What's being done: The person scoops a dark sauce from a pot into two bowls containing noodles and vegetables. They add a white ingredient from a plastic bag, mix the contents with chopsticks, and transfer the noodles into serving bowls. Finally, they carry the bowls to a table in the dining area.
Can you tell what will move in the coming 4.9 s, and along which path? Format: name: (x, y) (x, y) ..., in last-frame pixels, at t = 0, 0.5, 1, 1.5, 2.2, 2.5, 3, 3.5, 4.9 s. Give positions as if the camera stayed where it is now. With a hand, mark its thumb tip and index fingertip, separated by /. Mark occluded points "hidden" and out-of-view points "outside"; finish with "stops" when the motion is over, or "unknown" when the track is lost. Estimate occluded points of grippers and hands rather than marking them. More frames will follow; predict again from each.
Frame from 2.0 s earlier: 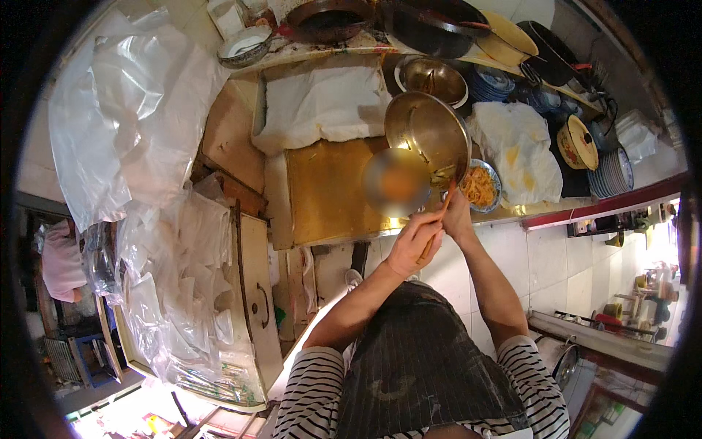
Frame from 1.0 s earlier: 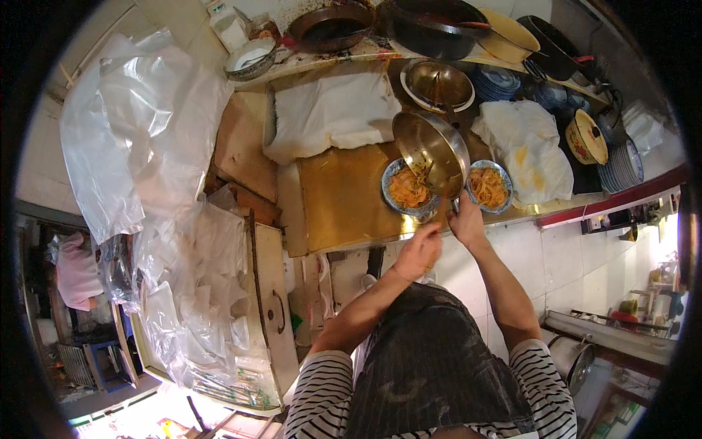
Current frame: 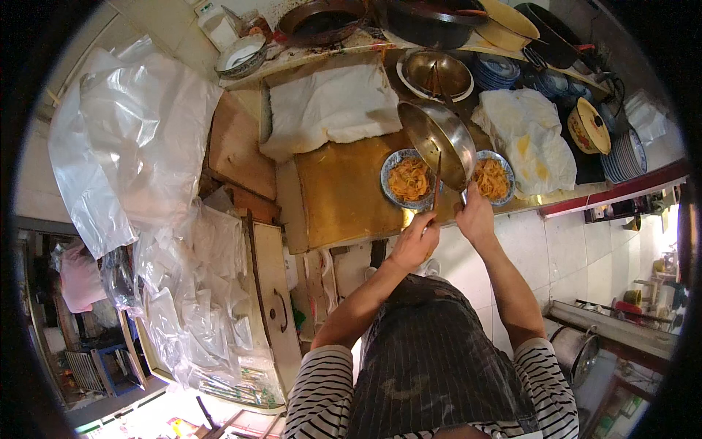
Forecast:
steel mixing bowl with handle: (438, 144) (386, 170) (327, 188) (353, 167) stops
brown wooden chopsticks: (437, 184) (375, 187) (324, 188) hidden hidden hidden hidden (446, 139) hidden
blue-patterned bowl of noodles: (490, 178) (490, 178) (490, 178) (490, 178) (490, 178) (490, 178) (490, 178) (490, 178) (506, 196)
wrapped disposable chopsticks: hidden hidden hidden hidden hidden hidden hidden (542, 160) (364, 203)
left hand: (432, 233)/(432, 223) (382, 216)/(380, 209) (322, 222)/(327, 214) (474, 151)/(475, 138) (512, 73)/(506, 62) (513, 71)/(506, 58) (482, 114)/(472, 94) (539, 189)/(535, 173) (409, 219)/(407, 208)
right hand: (460, 204)/(469, 191) (412, 234)/(412, 214) (376, 236)/(374, 226) (611, 119)/(609, 120) (601, 60)/(601, 64) (603, 59)/(603, 62) (616, 63)/(615, 65) (543, 166)/(541, 155) (519, 219)/(516, 204)

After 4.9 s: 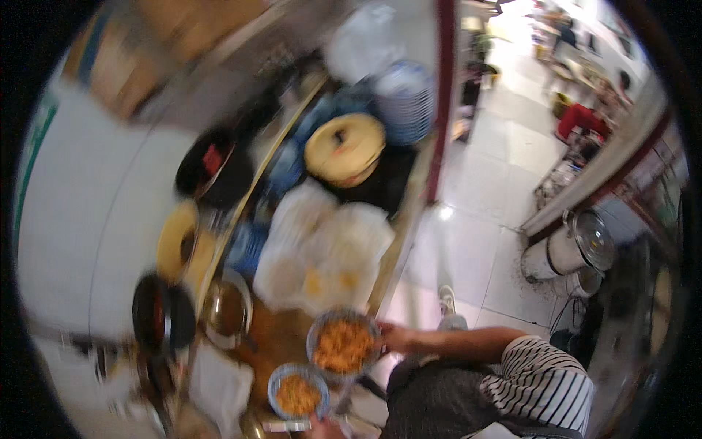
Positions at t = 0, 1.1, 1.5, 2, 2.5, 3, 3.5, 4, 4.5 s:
blue-patterned bowl of noodles: (298, 393) (521, 98) (528, 59) (525, 33) (514, 17) (508, 10) (502, 5) (506, 1) (519, 7)
blue-patterned bowl of noodles: (343, 345) (564, 104) (561, 71) (551, 44) (538, 24) (528, 16) (520, 7) (519, 7) (525, 13)
wrapped disposable chopsticks: (290, 426) (494, 96) (511, 60) (513, 36) (505, 19) (501, 11) (495, 5) (500, 2) (513, 8)
left hand: (324, 401)/(317, 396) (506, 109)/(503, 107) (518, 65)/(515, 64) (519, 40)/(516, 38) (510, 21)/(507, 21) (504, 12)/(502, 12) (500, 7)/(497, 7) (502, 3)/(501, 2) (515, 9)/(515, 9)
right hand: (372, 343)/(362, 328) (568, 119)/(572, 121) (565, 81)/(568, 83) (555, 52)/(557, 54) (542, 30)/(543, 31) (531, 20)/(533, 22) (522, 11)/(524, 12) (519, 9)/(522, 11) (523, 14)/(527, 17)

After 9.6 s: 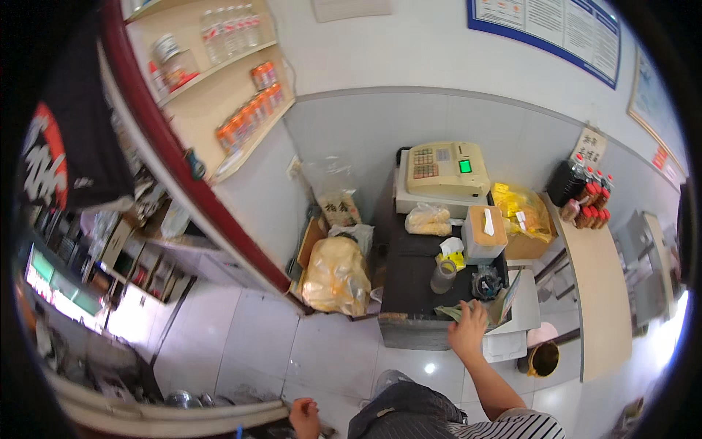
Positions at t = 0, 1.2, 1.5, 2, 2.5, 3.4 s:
light green cloth: (453, 313) (409, 316) (381, 301) (380, 305) (439, 312) (416, 305)
left hand: (313, 403)/(312, 402) (396, 301)/(403, 280) (394, 301)/(402, 279) (378, 320)/(394, 302) (367, 344)/(380, 344) (299, 368)/(302, 366)
right hand: (458, 325)/(462, 309) (406, 306)/(413, 296) (409, 312)/(412, 297) (410, 304)/(413, 298) (431, 325)/(454, 307) (350, 300)/(346, 288)

